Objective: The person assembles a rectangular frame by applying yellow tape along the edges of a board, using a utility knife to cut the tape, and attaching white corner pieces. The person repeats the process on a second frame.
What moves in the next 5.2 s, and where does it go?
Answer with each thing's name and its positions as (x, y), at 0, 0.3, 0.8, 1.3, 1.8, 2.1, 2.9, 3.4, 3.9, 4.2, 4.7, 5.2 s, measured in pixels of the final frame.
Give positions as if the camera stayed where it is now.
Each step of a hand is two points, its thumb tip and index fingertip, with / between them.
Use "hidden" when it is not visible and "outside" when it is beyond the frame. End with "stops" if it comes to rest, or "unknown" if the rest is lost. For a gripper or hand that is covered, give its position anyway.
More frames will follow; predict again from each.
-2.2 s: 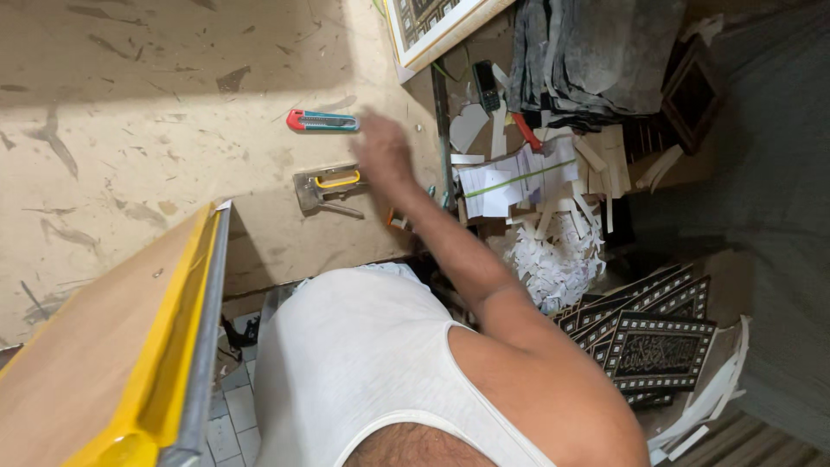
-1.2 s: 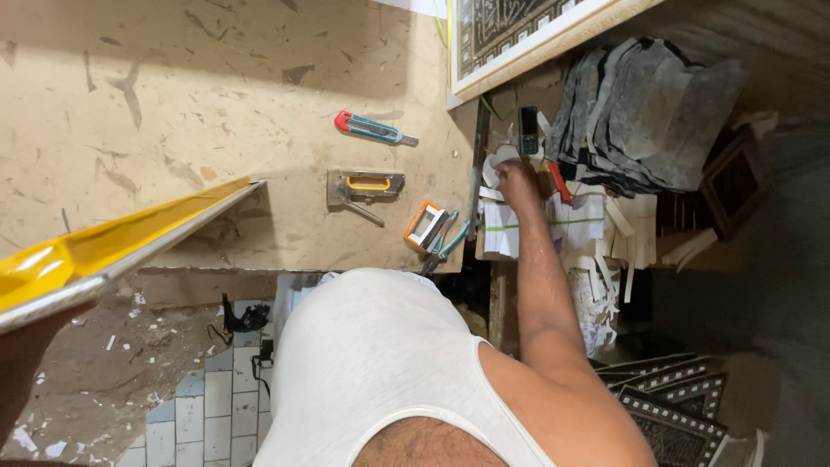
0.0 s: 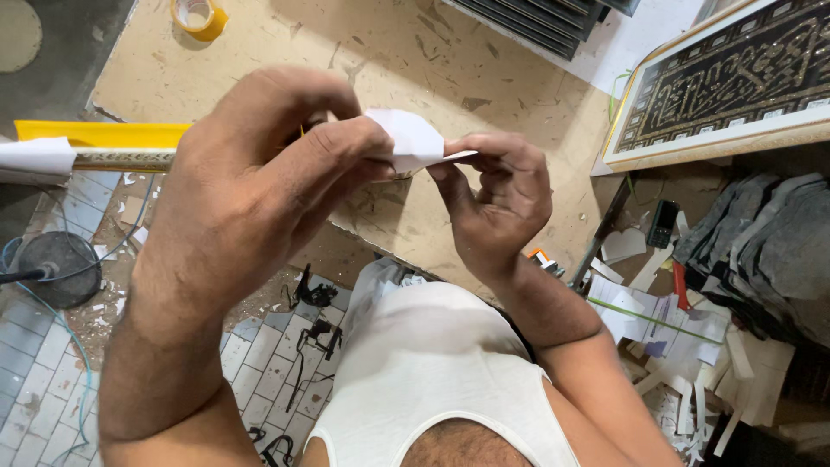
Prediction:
picture frame with yellow-taped brown backing: (175, 145) (185, 179) (320, 263) (313, 163) (323, 172) (330, 180) (334, 176) (303, 159) (628, 135) outside (802, 66) (807, 86)
white paper corner piece: (409, 140) (414, 192) (421, 372) (426, 238) (438, 230) (443, 230) (444, 232) (436, 257) hidden hidden hidden hidden
left hand: (383, 170)/(374, 138) (392, 223)/(383, 185) (271, 360)/(292, 288) (388, 255)/(404, 224) (444, 245)/(438, 229) (446, 248)/(441, 234) (375, 209)/(321, 199) (316, 260)/(301, 237) (340, 227)/(326, 184) (337, 254)/(328, 222) (298, 284)/(289, 256) (313, 280)/(306, 254)
right hand: (440, 164)/(480, 143) (402, 218)/(432, 190) (424, 384)/(445, 348) (437, 244)/(433, 238) (465, 240)/(468, 216) (482, 252)/(496, 240) (464, 245)/(489, 235) (434, 186)/(445, 168) (688, 238)/(739, 205) outside (817, 72)/outside (790, 93)/(778, 147)

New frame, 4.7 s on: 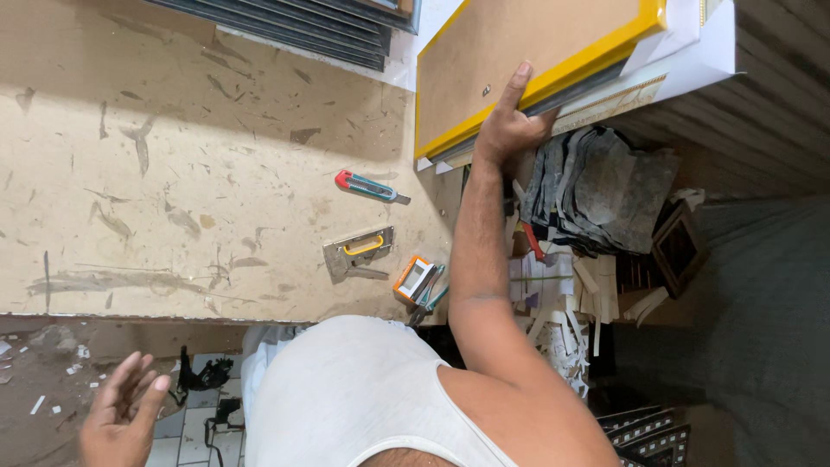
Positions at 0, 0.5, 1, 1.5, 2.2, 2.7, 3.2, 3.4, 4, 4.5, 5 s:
picture frame with yellow-taped brown backing: (525, 58) (534, 69) (424, 115) stops
gray-edged picture frame with brown backing: hidden hidden hidden outside outside (204, 151) (69, 213) (56, 247) (121, 268) stops
roll of yellow tape: hidden hidden hidden outside outside outside outside (37, 401) (233, 344) (243, 374) (240, 359)
left hand: (162, 382)/(139, 356) (179, 371)/(159, 345) (184, 375)/(166, 352) (167, 407)/(146, 391) outside outside outside outside (223, 357)/(195, 348) (242, 365)/(231, 360) (241, 349)/(237, 344)
right hand: (526, 74)/(545, 74) (517, 89)/(526, 127) (442, 85)/(450, 96) outside (312, 88)/(318, 95) (339, 254)/(343, 239) (226, 271)/(234, 255) (203, 306)/(233, 291) (228, 351)/(216, 334) (265, 229)/(263, 224) (239, 220)/(241, 217)

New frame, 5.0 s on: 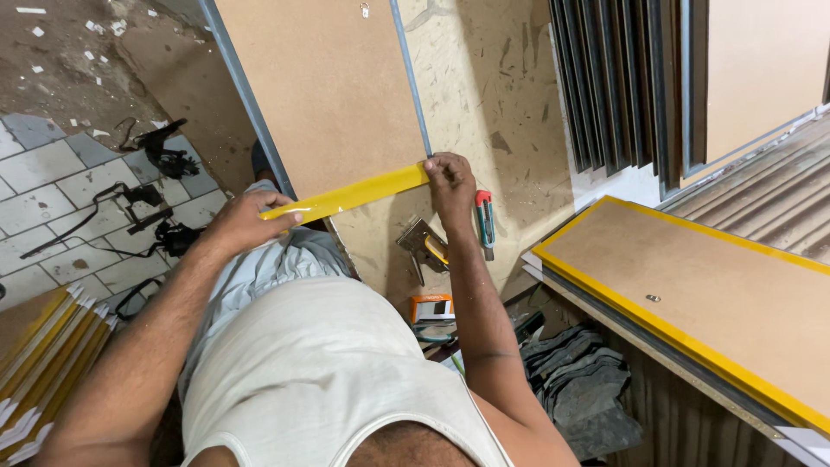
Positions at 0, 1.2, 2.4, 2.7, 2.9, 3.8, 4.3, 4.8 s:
roll of yellow tape: (263, 214) (269, 206) (283, 204) (282, 197) (284, 202) (273, 210) (254, 179) (282, 160)
teal and red utility knife: (485, 222) (485, 222) (486, 204) (383, 190) (323, 203) (347, 188) (369, 140) (369, 140)
left hand: (295, 221)/(291, 211) (299, 196)/(292, 197) (302, 198)/(287, 204) (293, 195)/(287, 193) (289, 193)/(287, 189) (273, 192)/(272, 186) (273, 190)/(244, 160) (301, 202)/(299, 177)
right hand: (424, 155)/(426, 153) (418, 149)/(439, 134) (470, 201)/(495, 193) (353, 206)/(366, 181) (303, 224)/(312, 188) (321, 207)/(336, 196) (317, 185)/(289, 165) (387, 163)/(369, 145)

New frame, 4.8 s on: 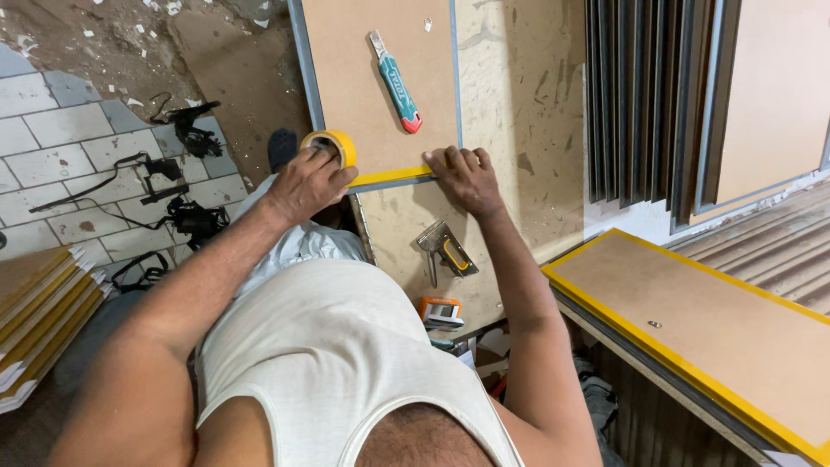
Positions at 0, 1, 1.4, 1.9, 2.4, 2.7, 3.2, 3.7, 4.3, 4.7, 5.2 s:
gray-edged picture frame with brown backing: (383, 78) (377, 51) (396, 60) stops
roll of yellow tape: (329, 152) (367, 189) (402, 189) (323, 66) outside outside outside outside outside outside outside
teal and red utility knife: (396, 86) (396, 86) (396, 86) (396, 86) (396, 86) (396, 86) (396, 86) (396, 86) (396, 86) (396, 86) outside
left hand: (347, 192)/(352, 168) (378, 221)/(388, 193) (399, 201)/(425, 185) (313, 91)/(364, 84) outside outside outside outside outside outside outside
right hand: (432, 167)/(420, 148) (512, 170)/(523, 162) (402, 195)/(421, 180) (361, 173)/(364, 173) (388, 226)/(388, 231) (392, 226)/(391, 230) (386, 225)/(387, 229) (360, 139)/(376, 145) (289, 101)/(346, 113) (407, 164)/(441, 169) outside

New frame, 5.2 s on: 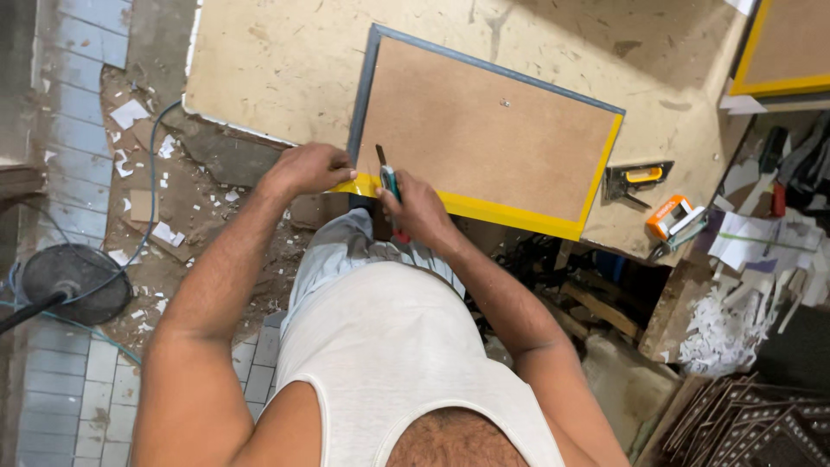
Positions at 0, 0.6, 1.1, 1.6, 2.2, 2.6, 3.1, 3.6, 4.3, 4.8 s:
gray-edged picture frame with brown backing: (482, 136) (482, 136) (482, 136) (482, 136) (482, 136) (482, 136) (482, 136) (482, 136) (491, 143) (426, 153)
roll of yellow tape: (333, 179) (333, 179) (323, 182) (311, 169) (345, 146) (356, 152) (360, 157) (356, 159) (360, 181) (358, 196)
teal and red utility knife: (390, 188) (361, 203) (411, 158) (449, 122) stops
left hand: (353, 177)/(347, 170) (348, 174)/(345, 167) (334, 176)/(332, 171) (335, 183)/(315, 155) (367, 191)/(368, 168) (371, 192)/(378, 172) (379, 193)/(384, 169) (377, 192)/(378, 165) (375, 179)/(357, 158) (373, 193)/(350, 171)
right hand: (381, 189)/(393, 183) (349, 210)/(364, 205) (401, 179)/(409, 157) (392, 189)/(377, 173) (474, 211)/(471, 195) (588, 235)/(583, 219) (424, 203)/(420, 179) (556, 229)/(560, 209) (457, 186)/(457, 164) (375, 177)/(384, 172)

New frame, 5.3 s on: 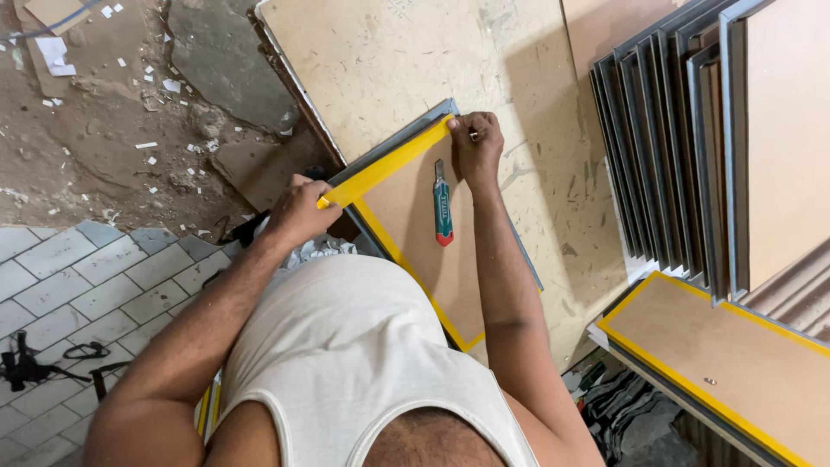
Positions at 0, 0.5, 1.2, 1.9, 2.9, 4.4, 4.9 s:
roll of yellow tape: (322, 201) (324, 193) (326, 190) (323, 191) (298, 177) (325, 169) (419, 207)
teal and red utility knife: (442, 206) (442, 206) (442, 206) (363, 212) (416, 221) (438, 228) (438, 228)
left hand: (339, 206)/(329, 192) (343, 189)/(334, 187) (345, 189)/(335, 192) (341, 189)/(329, 196) (313, 185)/(304, 171) (349, 181)/(332, 155) (429, 225)/(432, 205)
right hand: (448, 115)/(455, 120) (448, 102)/(457, 107) (352, 179)/(396, 139) (360, 227)/(368, 211) (400, 227)/(420, 215) (333, 210)/(346, 178) (437, 218)/(447, 212)

